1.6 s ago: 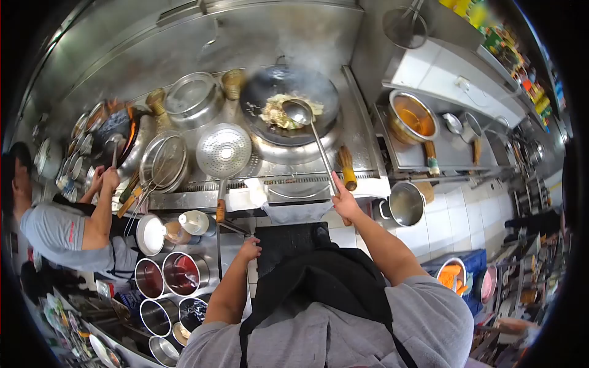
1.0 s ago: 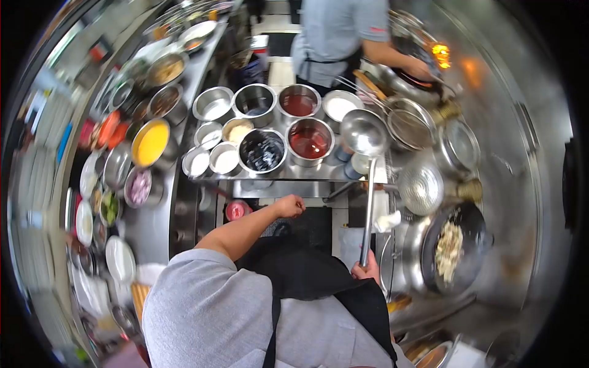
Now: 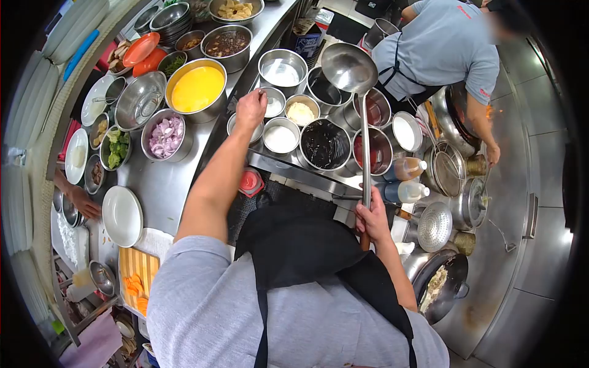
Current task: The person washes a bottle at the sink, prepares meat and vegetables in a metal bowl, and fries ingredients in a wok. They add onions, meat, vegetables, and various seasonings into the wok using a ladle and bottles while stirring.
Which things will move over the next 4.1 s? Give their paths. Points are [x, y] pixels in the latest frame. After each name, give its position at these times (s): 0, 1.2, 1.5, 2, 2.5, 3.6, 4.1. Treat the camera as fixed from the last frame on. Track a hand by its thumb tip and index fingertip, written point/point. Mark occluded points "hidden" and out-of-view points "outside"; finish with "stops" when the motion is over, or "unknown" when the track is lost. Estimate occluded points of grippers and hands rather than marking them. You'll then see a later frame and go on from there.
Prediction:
long steel ladle with wooden grip: [364, 124] [371, 125] [358, 151] [359, 158] [362, 157] [369, 163] [366, 163]
small metal seasoning spoon: [262, 95] [252, 139] [248, 121] [256, 95] [254, 103] [282, 106] [282, 105]
left hand: [262, 94]/[260, 93] [243, 135]/[248, 136] [249, 117]/[256, 118] [256, 92]/[254, 93] [247, 100]/[250, 102] [276, 99]/[281, 108] [278, 100]/[282, 106]
right hand: [358, 206]/[361, 186] [374, 197]/[376, 180] [385, 224]/[381, 202] [379, 231]/[376, 207] [378, 231]/[378, 207] [381, 239]/[382, 213] [380, 237]/[382, 207]

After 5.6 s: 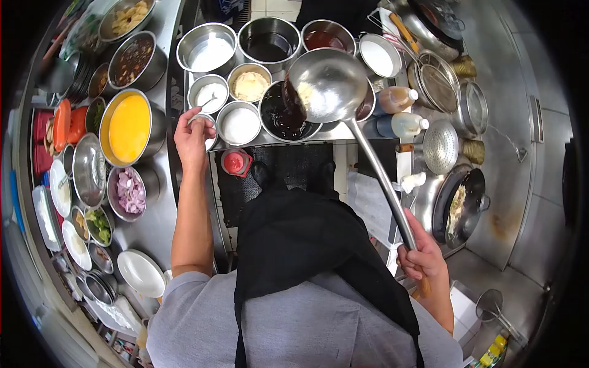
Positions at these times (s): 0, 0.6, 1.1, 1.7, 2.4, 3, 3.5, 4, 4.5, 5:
long steel ladle with wooden grip: [364, 143] [440, 183] [496, 247] [453, 237] [454, 150] [309, 67] [305, 56] [298, 67] [301, 48] [315, 50]
left hand: [201, 119]/[201, 110] [322, 151]/[323, 143] [459, 240]/[461, 239] [450, 238]/[450, 232] [334, 199]/[330, 187] [242, 207]/[235, 202] [245, 174]/[239, 170] [241, 182]/[236, 178] stops
right hand: [408, 257]/[403, 210] [441, 263]/[434, 228] [464, 279]/[477, 267] [420, 268]/[434, 263] [446, 228]/[439, 201] [340, 130]/[336, 93] [352, 122]/[342, 86] [331, 119]/[325, 84] [349, 121]/[341, 81] [356, 119]/[349, 83]

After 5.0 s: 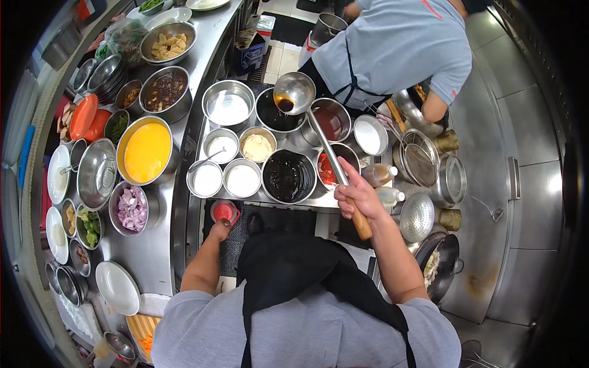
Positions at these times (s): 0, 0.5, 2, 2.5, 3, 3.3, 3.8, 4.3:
long steel ladle with wooden grip: [318, 132] [422, 193] [443, 306] [441, 309] [441, 306] [441, 303] [445, 300] [447, 304]
pale squeeze bottle with blue base: [387, 198] [387, 198] [443, 254] [442, 262] [445, 255] [441, 229] [393, 192] [377, 192]
left hand: [231, 227]/[228, 223] [251, 237]/[251, 237] [441, 264]/[453, 251] [439, 266]/[452, 259] [441, 260]/[455, 251] [439, 245]/[452, 225] [398, 213]/[402, 187] [384, 211]/[387, 188]
right hand: [340, 189]/[339, 160] [428, 268]/[421, 238] [418, 324]/[426, 319] [418, 324]/[423, 319] [421, 322]/[424, 317] [426, 324]/[427, 315] [427, 319]/[433, 312] [427, 327]/[435, 319]

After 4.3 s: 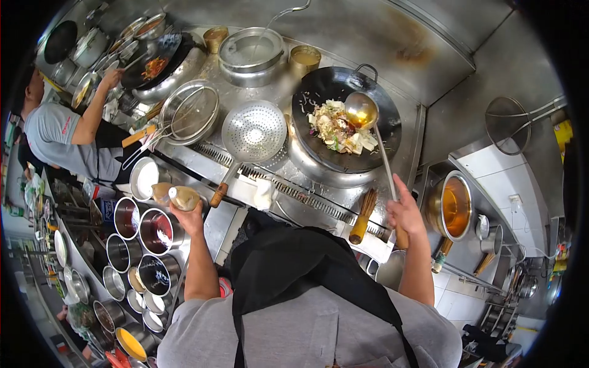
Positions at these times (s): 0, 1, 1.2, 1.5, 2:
long steel ladle with wooden grip: [381, 147] [356, 135] [369, 149] [371, 161] [376, 160]
brown squeeze bottle with blue base: [163, 193] [160, 177] [169, 125] [278, 73] [315, 105]
left hand: [200, 202]/[172, 199] [147, 167]/[145, 166] [165, 96]/[165, 94] [329, 91]/[329, 89] [343, 96]/[339, 91]
right hand: [389, 206]/[395, 177] [357, 201]/[368, 172] [361, 219]/[375, 188] [362, 239]/[374, 208] [366, 229]/[374, 204]

